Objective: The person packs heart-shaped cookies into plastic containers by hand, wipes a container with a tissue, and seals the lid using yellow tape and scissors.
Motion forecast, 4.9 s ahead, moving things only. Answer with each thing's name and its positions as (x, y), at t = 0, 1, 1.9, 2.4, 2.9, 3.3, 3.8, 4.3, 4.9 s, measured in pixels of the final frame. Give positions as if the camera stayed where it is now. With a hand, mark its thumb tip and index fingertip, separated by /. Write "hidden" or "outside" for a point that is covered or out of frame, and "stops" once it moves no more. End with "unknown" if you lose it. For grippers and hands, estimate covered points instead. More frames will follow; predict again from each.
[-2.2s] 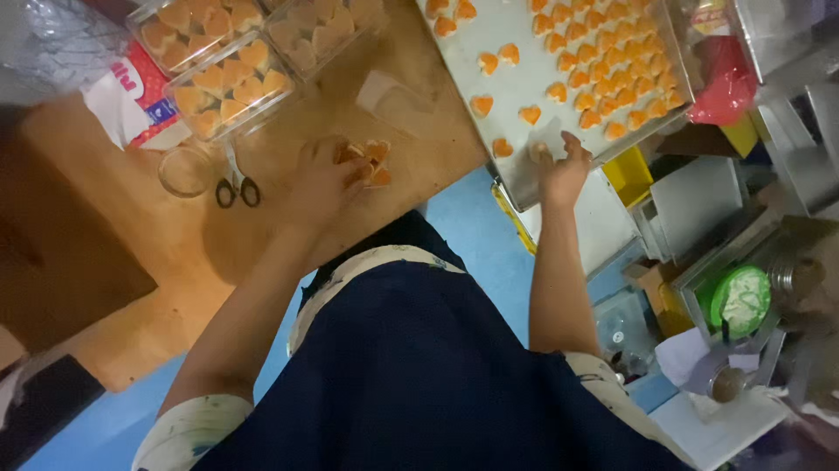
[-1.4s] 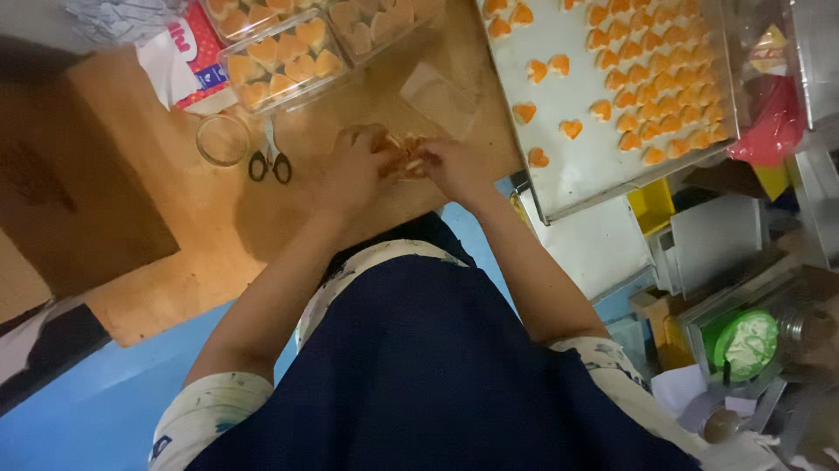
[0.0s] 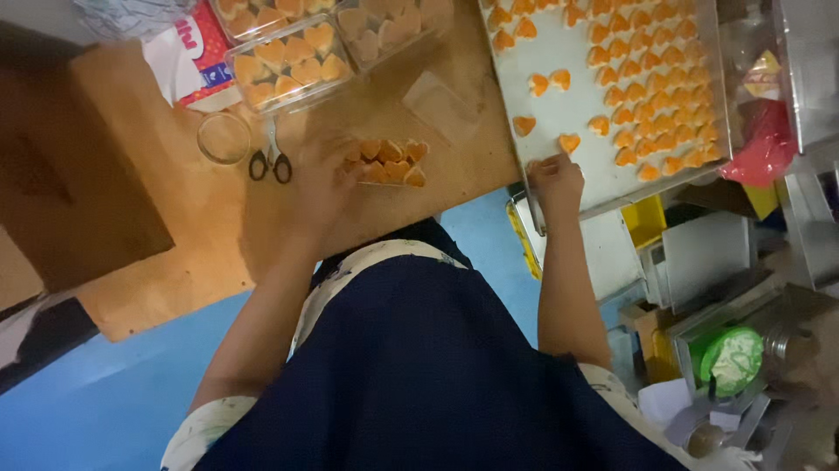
clear plastic cookie container: (387, 162) (380, 161) (380, 161) (380, 161) (389, 160) (378, 156) (382, 160) (350, 109) (359, 26)
heart-shaped cookie: hidden (580, 7) (534, 25) (510, 35) (433, 144) (418, 150) hidden hidden hidden
left hand: (374, 162)/(361, 141) (309, 184)/(322, 205) (327, 180)/(347, 208) (338, 178)/(339, 181) (374, 168)/(362, 150) (340, 169)/(323, 124) (363, 195)/(353, 138) (333, 197)/(280, 102) (226, 76)/(127, 92)
right hand: (526, 165)/(543, 167) (602, 25)/outside outside (521, 30)/(510, 9) (428, 148)/(425, 142) (430, 148)/(433, 127) (411, 200)/(415, 144) (418, 182)/(421, 74) (458, 90)/(522, 73)

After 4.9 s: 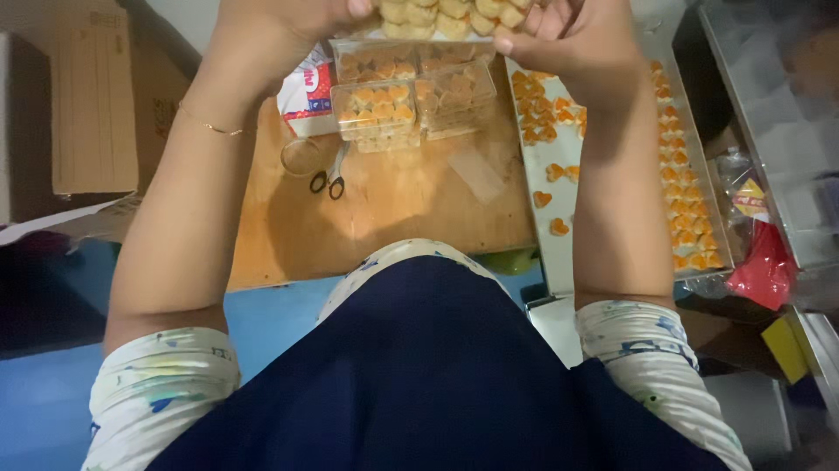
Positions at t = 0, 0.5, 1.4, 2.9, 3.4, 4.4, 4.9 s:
clear plastic cookie container: (446, 18) (414, 18) (370, 57) (402, 236) (407, 228) (405, 236) (412, 234)
heart-shaped cookie: hidden hidden hidden (431, 217) (480, 187) (489, 194) (435, 209)
left hand: (370, 7)/(315, 3) (338, 14)/(295, 13) (293, 83)/(324, 11) (384, 248)/(365, 225) (432, 207)/(428, 206) (429, 231)/(421, 232) (419, 212)/(420, 215)
right hand: (500, 45)/(540, 33) (477, 74)/outside (463, 84)/(468, 13) (420, 223)/(426, 208) (480, 193)/(480, 190) (490, 199)/(489, 196) (434, 218)/(437, 204)

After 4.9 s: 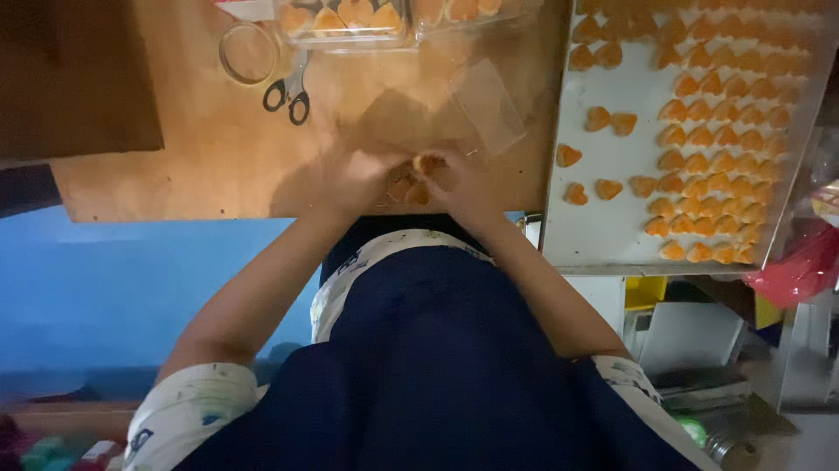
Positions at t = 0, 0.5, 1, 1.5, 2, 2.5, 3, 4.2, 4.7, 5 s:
clear plastic cookie container: (393, 181) (389, 179) (386, 181) (368, 184) (365, 182) (354, 182) (350, 184) (365, 186) (363, 184) (359, 185)
clear plastic lid: (486, 106) (486, 106) (486, 106) (486, 106) (486, 106) (486, 106) (486, 106) (376, 173) (374, 172) (369, 174)
left hand: (400, 167)/(402, 169) (404, 166)/(406, 156) (374, 180)/(378, 165) (346, 160)/(350, 151) (345, 179)/(342, 165) (340, 186)/(336, 162) (345, 185)/(340, 167) (339, 176)/(337, 173) (335, 172)/(336, 173) (346, 176)/(340, 172)
right hand: (418, 179)/(426, 157) (408, 174)/(417, 159) (417, 171)/(418, 152) (404, 181)/(387, 157) (403, 187)/(393, 161) (384, 177)/(379, 158) (367, 185)/(356, 163) (389, 219)/(382, 152) (392, 218)/(380, 153) (382, 216)/(364, 158)

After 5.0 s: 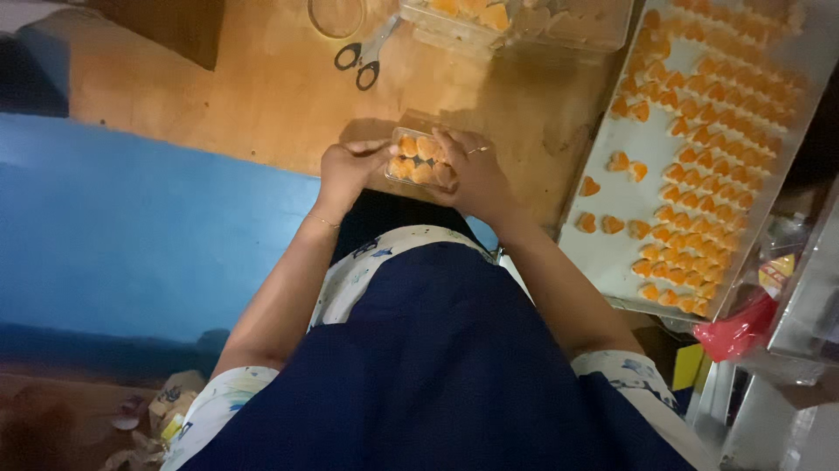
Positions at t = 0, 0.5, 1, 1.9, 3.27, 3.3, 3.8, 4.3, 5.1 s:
clear plastic cookie container: (423, 160) (422, 156) (433, 164) (439, 157) (485, 86) stops
clear plastic lid: (425, 156) (423, 153) (434, 160) (439, 153) (486, 83) stops
left hand: (403, 151)/(393, 148) (405, 157)/(394, 143) (405, 157)/(390, 143) (421, 156)/(405, 136) outside outside outside (342, 183)/(342, 150) (207, 250)/(183, 226)
right hand: (428, 197)/(434, 137) (423, 200)/(432, 136) (484, 163)/(502, 133) (469, 158)/(485, 146) outside outside (714, 20)/(706, 21) (377, 132)/(298, 121) (207, 164)/(161, 178)

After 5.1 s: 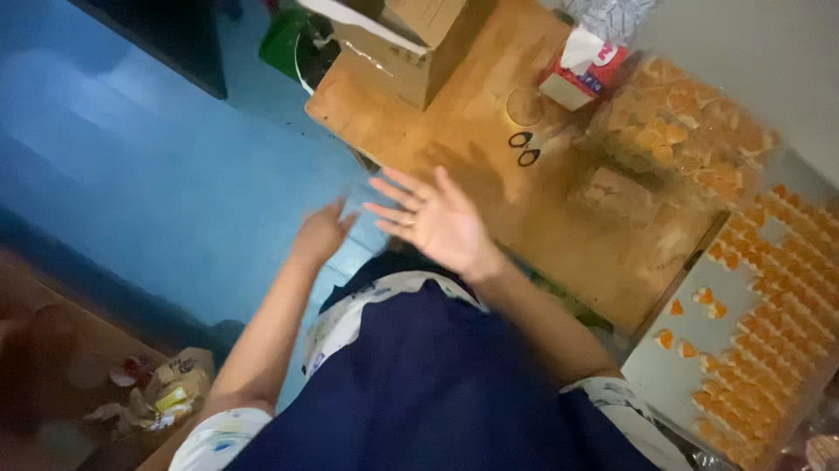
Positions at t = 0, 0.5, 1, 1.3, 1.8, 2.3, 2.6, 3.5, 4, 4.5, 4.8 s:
white tissue sheet: hidden hidden hidden hidden hidden hidden hidden (594, 75) (516, 211) (600, 236) (803, 364)
red and white tissue pack: (582, 71) (584, 58) (575, 66) (584, 52) (596, 35) (596, 35) (599, 46) (581, 84) stops
clear plastic bag of sachets: (610, 17) (610, 17) (610, 17) (610, 17) outside outside (536, 6) stops
left hand: (352, 240)/(344, 214) (290, 316)/(291, 308) (267, 295)/(263, 288) (276, 285)/(272, 277) (317, 263)/(313, 258) (323, 274)/(319, 270) (317, 262)/(313, 257) (391, 153)/(399, 148) (478, 247)/(510, 195) (582, 302)/(596, 269) (590, 241)/(593, 197)
right hand: (443, 175)/(395, 172) (539, 54)/(573, 43) outside (592, 28)/(608, 47) outside outside outside (603, 77)/(596, 91) (504, 220)/(519, 213) (617, 256)/(617, 248) outside/(813, 386)

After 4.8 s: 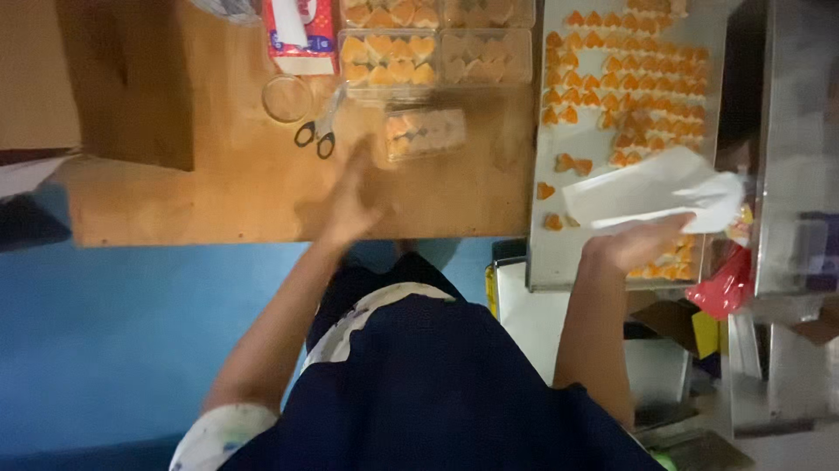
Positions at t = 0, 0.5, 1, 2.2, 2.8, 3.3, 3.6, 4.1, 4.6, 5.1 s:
clear plastic cookie container: (425, 132) (420, 140) (401, 173) (401, 182) (400, 182) (396, 186) (388, 186) (409, 172) stops
clear plastic lid: (425, 130) (420, 138) (399, 172) (400, 179) (399, 179) (403, 175) (405, 173) (409, 170) (411, 163) (411, 163)
white tissue sheet: (649, 191) (558, 134) (425, 144) (437, 145) (425, 149) (409, 165) (395, 171) (432, 143) (369, 188) (279, 210)
left hand: (402, 206)/(383, 159) (424, 176)/(396, 133) (411, 197)/(376, 160) (410, 211)/(364, 174) (408, 213)/(362, 166) (406, 211)/(362, 167) (363, 234)/(326, 191) (412, 188)/(410, 159) (383, 227)/(374, 199) (326, 305)/(318, 267)
right hand: (679, 206)/(670, 202) (580, 142)/(577, 143) (435, 199)/(434, 172) (405, 158)/(413, 155) (424, 153)/(423, 146) (368, 190)/(371, 169) (360, 209)/(344, 192) (432, 165)/(436, 141) (388, 249)/(367, 206) (293, 167)/(297, 160)

